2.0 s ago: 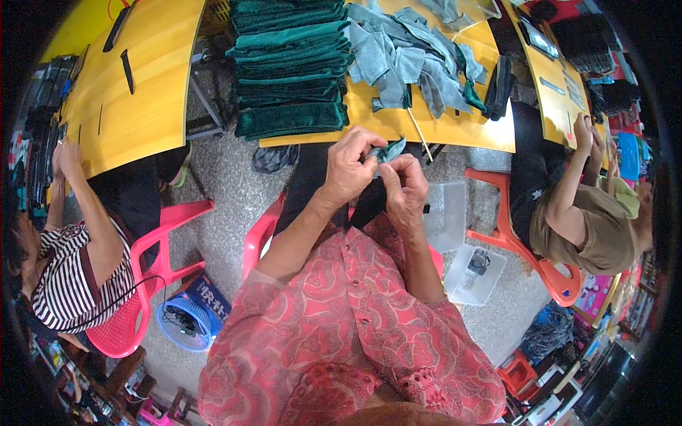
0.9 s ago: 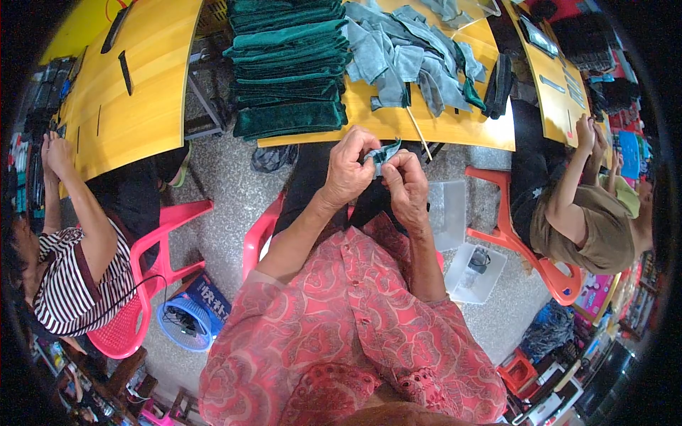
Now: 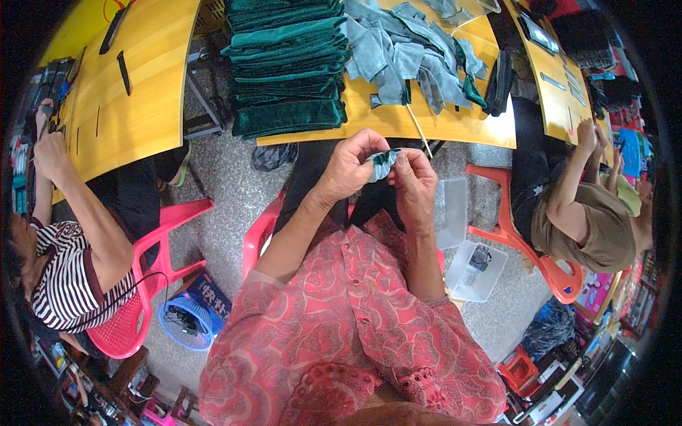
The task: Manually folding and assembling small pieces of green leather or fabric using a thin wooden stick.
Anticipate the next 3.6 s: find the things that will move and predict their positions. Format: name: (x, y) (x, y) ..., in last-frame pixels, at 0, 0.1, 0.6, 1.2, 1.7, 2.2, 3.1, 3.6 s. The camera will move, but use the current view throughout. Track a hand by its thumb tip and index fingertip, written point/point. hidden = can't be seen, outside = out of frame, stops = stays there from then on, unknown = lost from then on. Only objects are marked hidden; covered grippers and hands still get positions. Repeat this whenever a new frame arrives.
right hand: (400, 156)/(395, 155) (401, 156)/(397, 156) (395, 159)/(394, 162) (390, 166)/(391, 172) (400, 160)/(397, 165) (403, 155)/(400, 158) (387, 168)/(386, 161) (403, 167)/(398, 170)

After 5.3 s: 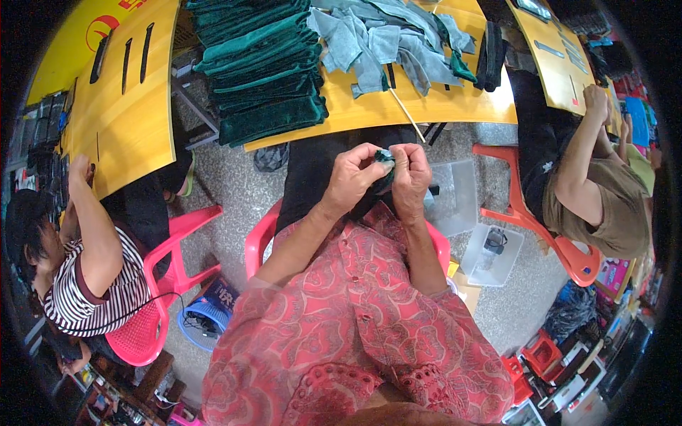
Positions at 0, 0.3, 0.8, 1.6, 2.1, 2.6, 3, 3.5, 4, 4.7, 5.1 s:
green velvet fabric sleeve with pale blue reverse: (384, 159) (387, 164) (400, 194) (387, 156) (387, 157) (388, 158) (382, 161) (383, 163) (394, 160) (394, 152) (391, 160)
left hand: (384, 164)/(386, 158) (384, 166)/(388, 164) (399, 190)/(394, 206) (369, 143)/(382, 162) (375, 146)/(386, 163) (377, 146)/(386, 164) (375, 142)/(382, 165) (371, 138)/(381, 166) (387, 160)/(394, 172) (383, 154)/(395, 159) (379, 155)/(396, 165)
right hand: (396, 148)/(395, 151) (395, 143)/(396, 143) (380, 140)/(385, 142) (395, 154)/(392, 148) (396, 158)/(396, 151) (395, 155)/(393, 153) (387, 160)/(384, 152) (388, 157)/(384, 153) (404, 151)/(397, 160) (405, 143)/(399, 147) (397, 145)/(392, 151)

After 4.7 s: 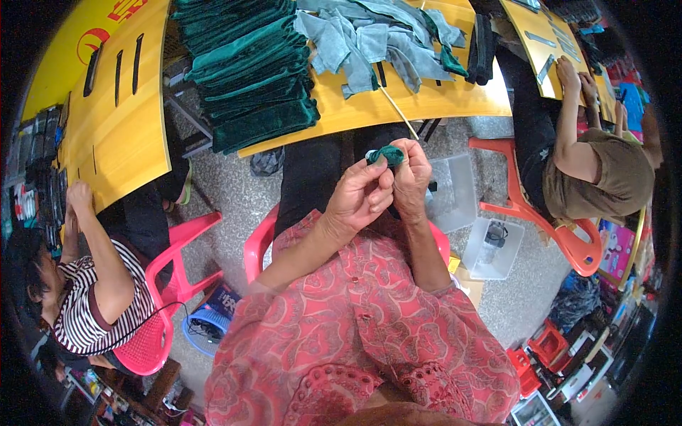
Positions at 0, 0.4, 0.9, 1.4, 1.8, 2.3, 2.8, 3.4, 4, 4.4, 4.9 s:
green velvet fabric sleeve with pale blue reverse: (387, 155) (384, 164) (397, 161) (384, 147) (391, 153) (385, 149) (383, 148) (383, 146) (376, 173) (379, 148) (398, 151)
left hand: (376, 158)/(388, 163) (372, 161)/(389, 170) (376, 161)/(402, 168) (363, 145)/(370, 176) (367, 150)/(379, 178) (367, 151)/(392, 158) (367, 149)/(387, 160) (364, 147)/(373, 171) (366, 163)/(379, 176) (362, 143)/(384, 152) (387, 154)/(395, 165)
right hand: (398, 145)/(391, 149) (390, 148)/(384, 154) (389, 153)/(390, 159) (392, 150)/(386, 140) (390, 153)/(384, 149) (387, 154)/(386, 149) (387, 154)/(384, 144) (388, 157)/(389, 143) (386, 172)/(385, 167) (399, 166)/(406, 140) (414, 150)/(416, 143)

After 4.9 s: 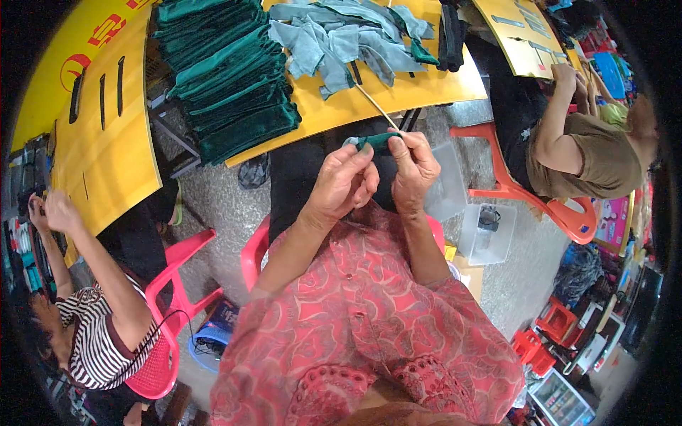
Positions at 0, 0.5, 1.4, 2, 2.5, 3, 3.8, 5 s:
green velvet fabric sleeve with pale blue reverse: (375, 143) (389, 146) (353, 187) (344, 149) (320, 131) (336, 121) (345, 130) (349, 135)
left hand: (365, 147)/(374, 156) (378, 160)/(378, 155) (364, 147)/(368, 157) (370, 152)/(371, 141) (344, 143)/(341, 132) (340, 142)/(333, 135) (348, 145)/(345, 133) (356, 146)/(352, 142)
right hand: (391, 140)/(392, 133) (415, 132)/(413, 135) (379, 155)/(378, 137) (382, 142)/(382, 139) (352, 163)/(354, 148) (352, 156)/(357, 144) (355, 153)/(361, 142) (369, 143)/(374, 134)

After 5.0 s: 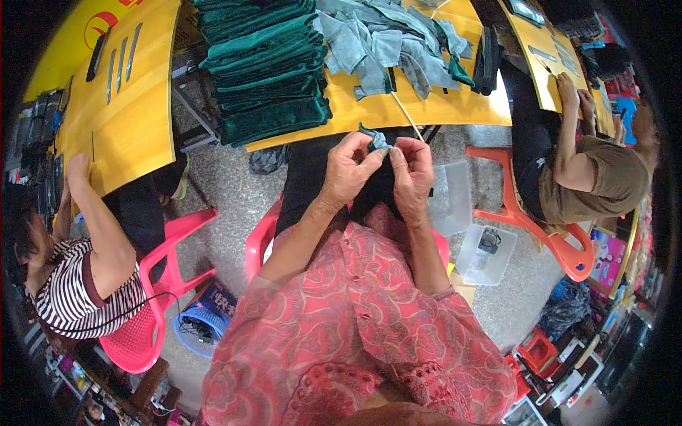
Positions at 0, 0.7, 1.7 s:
green velvet fabric sleeve with pale blue reverse: (376, 140) (367, 132) (393, 138)
left hand: (381, 152)/(377, 148) (371, 146)/(368, 136) (380, 158)/(380, 142)
right hand: (394, 151)/(400, 143) (377, 158)/(384, 150) (402, 132)/(401, 139)

